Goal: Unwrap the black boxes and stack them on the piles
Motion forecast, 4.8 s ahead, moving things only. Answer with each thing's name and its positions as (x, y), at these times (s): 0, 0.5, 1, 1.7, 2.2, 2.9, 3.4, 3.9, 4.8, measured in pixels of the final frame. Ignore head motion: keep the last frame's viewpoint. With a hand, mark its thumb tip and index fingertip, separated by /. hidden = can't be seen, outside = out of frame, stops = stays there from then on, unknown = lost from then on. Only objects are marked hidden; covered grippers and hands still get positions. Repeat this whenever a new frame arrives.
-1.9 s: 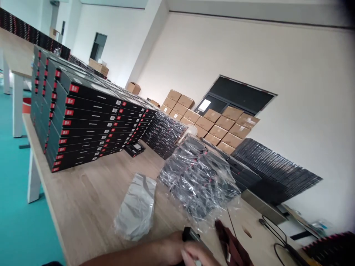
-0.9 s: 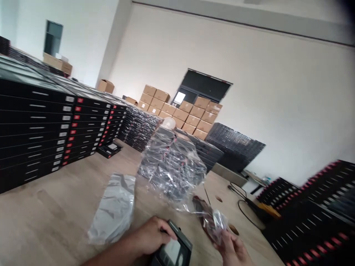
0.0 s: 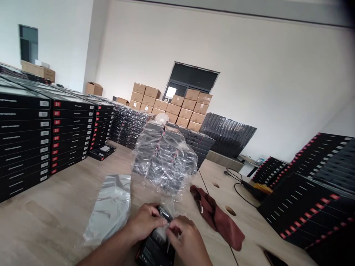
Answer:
black charger box: (158, 241) (156, 237) (163, 244) (161, 247) (158, 247) (160, 238) (162, 234) (161, 246) (163, 241)
clear plastic sleeve: (168, 216) (174, 210) (205, 208) (180, 210) (178, 206) (180, 210) (180, 207) (177, 218) (182, 213)
left hand: (167, 220)/(162, 225) (165, 216)/(159, 221) (163, 230)/(167, 213) (165, 233)/(171, 225) (162, 231)/(166, 213) (161, 218)/(166, 214) (163, 216)/(165, 208) (162, 228)/(168, 223) (164, 222)/(169, 217)
right hand: (171, 228)/(172, 233) (184, 224)/(181, 222) (212, 216)/(212, 214) (176, 225)/(175, 228) (178, 221)/(169, 222) (187, 223)/(184, 228) (187, 226)/(185, 232) (183, 227)/(184, 235) (187, 226)/(189, 233)

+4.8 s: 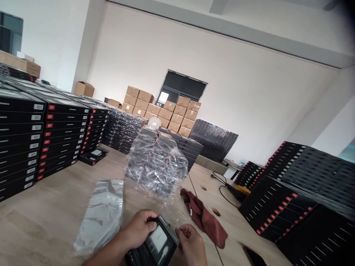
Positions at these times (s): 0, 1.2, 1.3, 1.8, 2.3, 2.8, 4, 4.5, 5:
black charger box: (154, 243) (154, 239) (154, 239) (153, 238) (161, 225) (162, 228) (163, 229) (165, 227) (185, 228)
clear plastic sleeve: (172, 214) (168, 205) (168, 205) (167, 203) (169, 194) (169, 205) (169, 209) (165, 229) (180, 237)
left hand: (156, 224)/(161, 220) (154, 215)/(159, 208) (154, 215)/(159, 208) (153, 214)/(156, 213) (157, 209)/(159, 205) (157, 219)/(158, 210) (155, 225)/(155, 215) (149, 244)/(151, 229) unknown
right hand: (177, 226)/(179, 233) (177, 230)/(176, 234) (177, 229)/(176, 234) (176, 221)/(175, 226) (181, 215)/(177, 221) (175, 230)/(173, 219) (175, 235)/(174, 226) (175, 232)/(174, 215) (200, 217)/(195, 217)

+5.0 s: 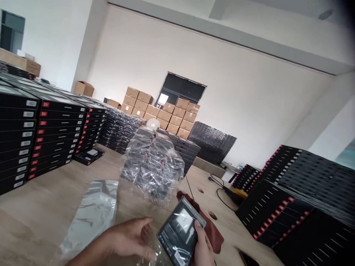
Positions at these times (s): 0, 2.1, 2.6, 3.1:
black charger box: (89, 156) (89, 153) (89, 159) (158, 217)
right hand: (196, 221)/(192, 220) (83, 159)/(87, 153) (92, 153)/(94, 150) (171, 214)/(159, 215)

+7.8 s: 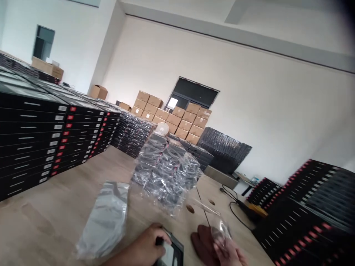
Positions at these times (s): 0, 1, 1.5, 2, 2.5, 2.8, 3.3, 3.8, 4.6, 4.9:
black charger box: (170, 250) (163, 259) (160, 259) (158, 262) (156, 265) (156, 265) (157, 264) outside outside outside
clear plastic sleeve: (214, 222) (173, 230) (174, 230) (174, 228) (174, 233) (174, 228) (172, 231) (178, 234) stops
left hand: (161, 252)/(172, 244) (167, 235)/(165, 243) (168, 241)/(162, 243) (165, 240)/(162, 245) (164, 243)/(161, 244) (163, 239)/(160, 241) (162, 237)/(164, 236) (160, 262)/(162, 238) (161, 245)/(170, 240) (162, 243)/(169, 241)
right hand: (226, 235)/(224, 238) (181, 250)/(178, 247) (174, 247)/(174, 258) (177, 241)/(176, 251) (180, 238)/(179, 245) (182, 244)/(180, 242) (187, 240)/(186, 242) (180, 243)/(178, 244) (185, 247)/(179, 234) (182, 242)/(183, 256)

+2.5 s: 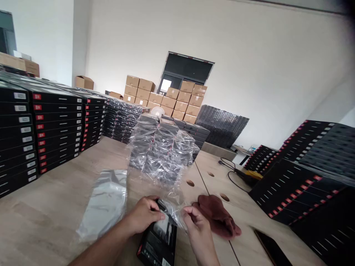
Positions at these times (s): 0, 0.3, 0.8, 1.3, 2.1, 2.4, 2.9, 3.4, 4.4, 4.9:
black charger box: (159, 236) (158, 235) (159, 234) (158, 249) (158, 243) (159, 241) (158, 231) (158, 228) (170, 216) (171, 213)
clear plastic sleeve: (174, 206) (174, 201) (172, 204) (178, 206) (176, 207) (178, 206) (175, 197) (173, 192) (177, 200) (171, 216)
left hand: (165, 216)/(163, 217) (163, 213)/(161, 215) (162, 211)/(165, 210) (161, 232)/(163, 211) (161, 218)/(170, 212) (162, 216)/(169, 213) (158, 204)/(162, 195) (156, 201)/(160, 196) (164, 211)/(164, 201) (154, 230)/(158, 219)
right hand: (179, 210)/(179, 216) (182, 214)/(180, 213) (186, 210)/(186, 211) (181, 213)/(178, 214) (185, 216)/(179, 206) (182, 212)/(185, 224) (185, 218)/(183, 222) (183, 211)/(182, 216) (182, 216)/(180, 204) (172, 231)/(172, 207)

